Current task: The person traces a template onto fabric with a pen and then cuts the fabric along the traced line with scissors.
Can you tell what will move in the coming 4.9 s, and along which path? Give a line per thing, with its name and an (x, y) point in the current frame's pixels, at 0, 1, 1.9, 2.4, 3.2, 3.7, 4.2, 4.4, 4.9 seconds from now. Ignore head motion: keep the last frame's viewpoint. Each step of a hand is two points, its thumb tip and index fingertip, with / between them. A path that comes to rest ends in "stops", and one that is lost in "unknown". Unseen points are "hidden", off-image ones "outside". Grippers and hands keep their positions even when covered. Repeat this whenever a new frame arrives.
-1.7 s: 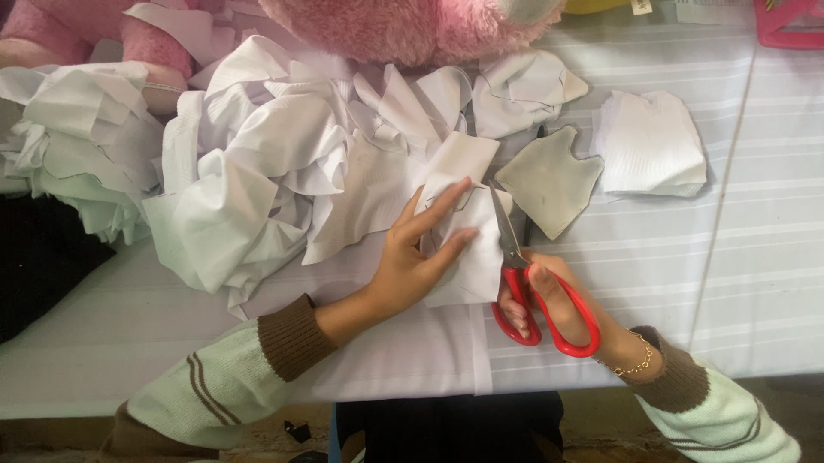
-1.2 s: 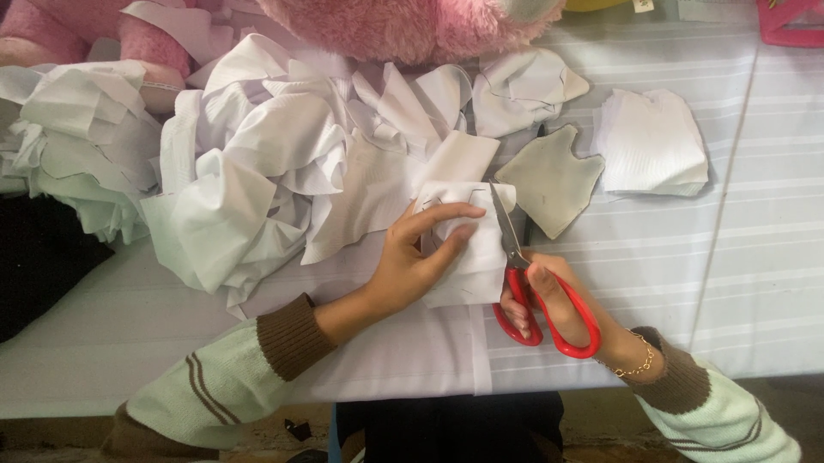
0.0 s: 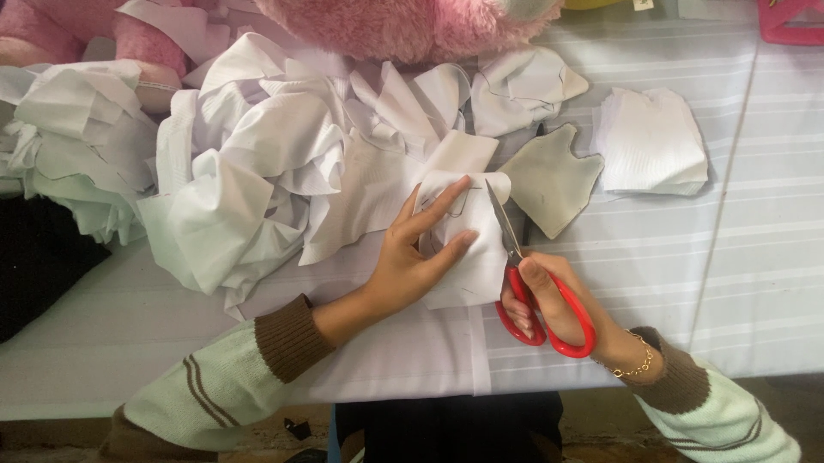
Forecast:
red-handled scissors: (521, 271) (528, 278) (534, 278) (534, 278) (543, 266) (541, 260) (530, 267) (530, 268) (529, 279)
white fabric piece with traced outline: (466, 240) (460, 250) (458, 252) (459, 251) (458, 236) (440, 207) (440, 226) (439, 228) (443, 233)
left hand: (472, 238)/(463, 179) (466, 231)/(466, 184) (476, 254)/(489, 194) (471, 253)/(487, 192) (473, 253)/(458, 178) (423, 190)/(414, 172) (457, 217)/(452, 186) (457, 214)/(460, 207) (468, 234)/(464, 177)
right hand: (523, 258)/(513, 308) (534, 266)/(526, 318) (532, 286)/(528, 314) (528, 288)/(536, 314) (538, 265)/(521, 293) (542, 248)/(516, 279) (524, 254)/(506, 291) (522, 255)/(504, 292) (539, 288)/(499, 307)

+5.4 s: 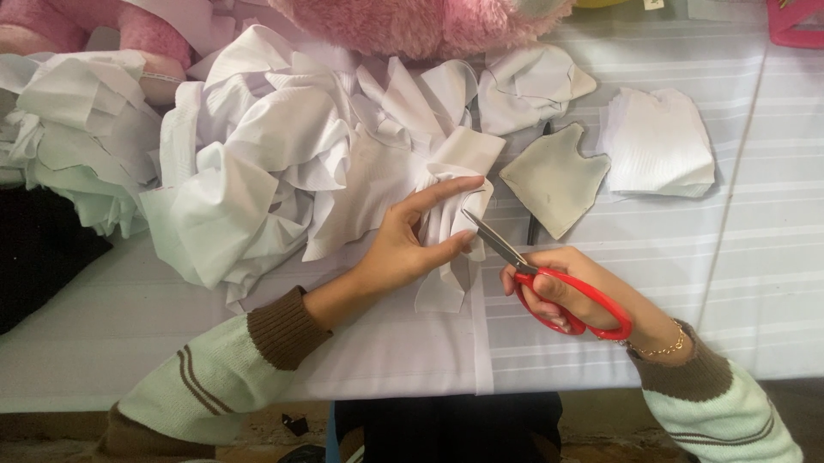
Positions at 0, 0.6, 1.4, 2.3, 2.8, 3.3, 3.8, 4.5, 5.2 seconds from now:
left hand: (475, 239)/(478, 175) (476, 236)/(478, 173) (463, 222)/(466, 163) (484, 260)/(488, 174) (488, 266)/(488, 171) (487, 267)/(487, 174) (476, 242)/(475, 171) (465, 218)/(467, 175) (470, 225)/(480, 184)

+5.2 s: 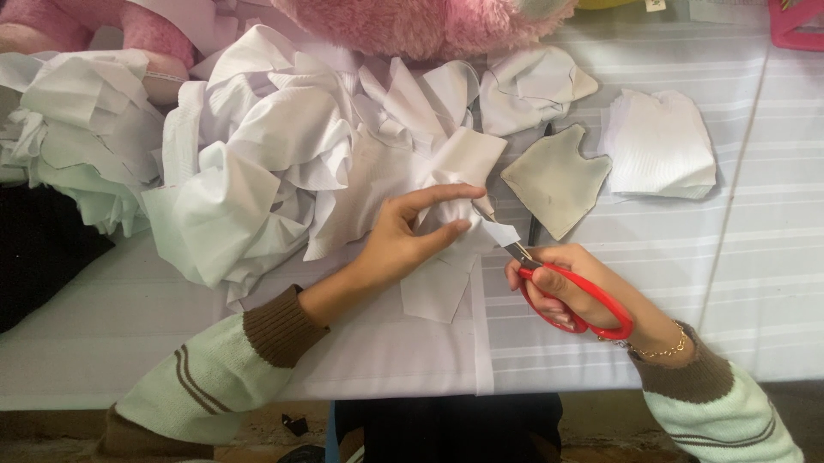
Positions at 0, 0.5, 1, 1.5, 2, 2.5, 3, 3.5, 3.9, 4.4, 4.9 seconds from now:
left hand: (471, 225)/(481, 185) (464, 224)/(473, 174) (467, 218)/(475, 178) (467, 219)/(464, 166) (469, 220)/(458, 160) (465, 218)/(449, 157) (467, 219)/(444, 149) (470, 217)/(431, 138) (477, 231)/(472, 175) (475, 228)/(479, 183) (479, 230)/(471, 173)
right hand: (528, 269)/(519, 297) (524, 272)/(518, 299) (527, 271)/(519, 295) (532, 265)/(524, 297) (524, 258)/(515, 292) (534, 258)/(507, 295) stops

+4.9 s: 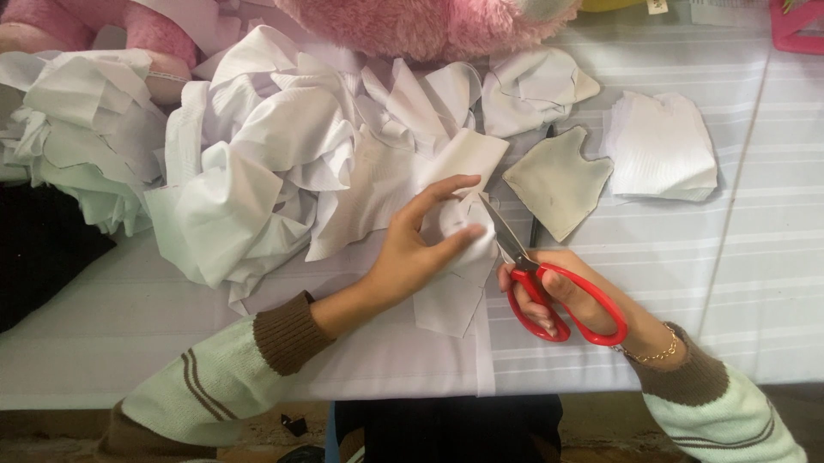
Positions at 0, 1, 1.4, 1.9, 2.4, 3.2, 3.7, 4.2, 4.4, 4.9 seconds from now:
left hand: (481, 232)/(473, 175) (474, 232)/(468, 178) (474, 231)/(467, 172) (474, 232)/(467, 174) (477, 233)/(466, 172) (466, 224)/(478, 180) (466, 239)/(478, 176) stops
right hand: (542, 272)/(504, 296) (540, 277)/(504, 299) (532, 274)/(505, 301) (528, 261)/(509, 298) (527, 261)/(516, 296) (540, 269)/(509, 303) (535, 272)/(510, 299) (532, 275)/(513, 302) (529, 272)/(513, 303) (524, 267)/(515, 298)

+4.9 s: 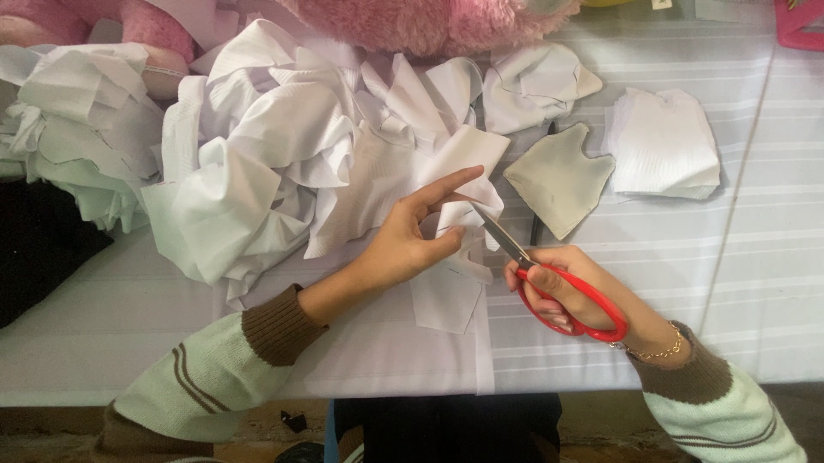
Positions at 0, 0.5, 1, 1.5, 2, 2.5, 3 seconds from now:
white fabric piece with traced outline: (456, 253) (446, 213) (443, 221) (438, 223) (439, 228) stops
left hand: (462, 236)/(478, 167) (451, 185)/(443, 163) (454, 193)/(456, 176) (463, 211)/(464, 165) (467, 213)/(471, 194) (470, 223)/(478, 186) (470, 223)/(479, 184)
right hand: (526, 265)/(516, 296) (544, 245)/(517, 274) (535, 252)/(515, 283) (548, 281)/(501, 304) (538, 280)/(506, 296) (529, 280)/(511, 298) (526, 279)/(512, 298)

